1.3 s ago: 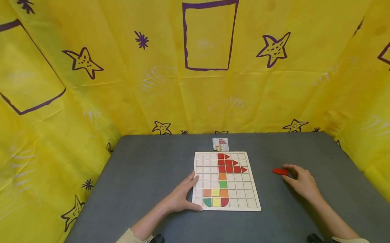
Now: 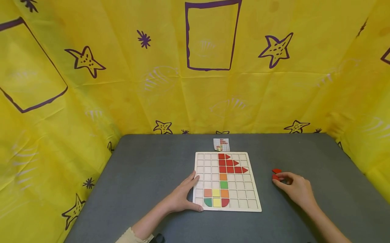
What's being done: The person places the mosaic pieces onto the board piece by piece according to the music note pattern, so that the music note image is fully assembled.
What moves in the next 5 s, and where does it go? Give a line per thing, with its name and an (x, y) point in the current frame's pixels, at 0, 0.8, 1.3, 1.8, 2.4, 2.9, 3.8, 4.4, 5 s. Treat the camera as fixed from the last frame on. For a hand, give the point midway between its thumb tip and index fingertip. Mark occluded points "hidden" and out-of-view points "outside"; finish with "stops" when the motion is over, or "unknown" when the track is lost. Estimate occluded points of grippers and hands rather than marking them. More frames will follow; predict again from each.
red quarter-circle mosaic piece: (277, 178) (223, 181) (215, 184) (215, 185) (215, 185) (215, 185) (215, 185) (215, 185) hidden
red quarter-circle mosaic piece: (277, 171) (277, 171) (277, 171) (277, 171) (277, 171) (276, 170) (260, 168) (231, 172) (210, 184)
right hand: (274, 180) (220, 186) (214, 188) (225, 181) (274, 173) (277, 172) (261, 170) (231, 177) (208, 186)

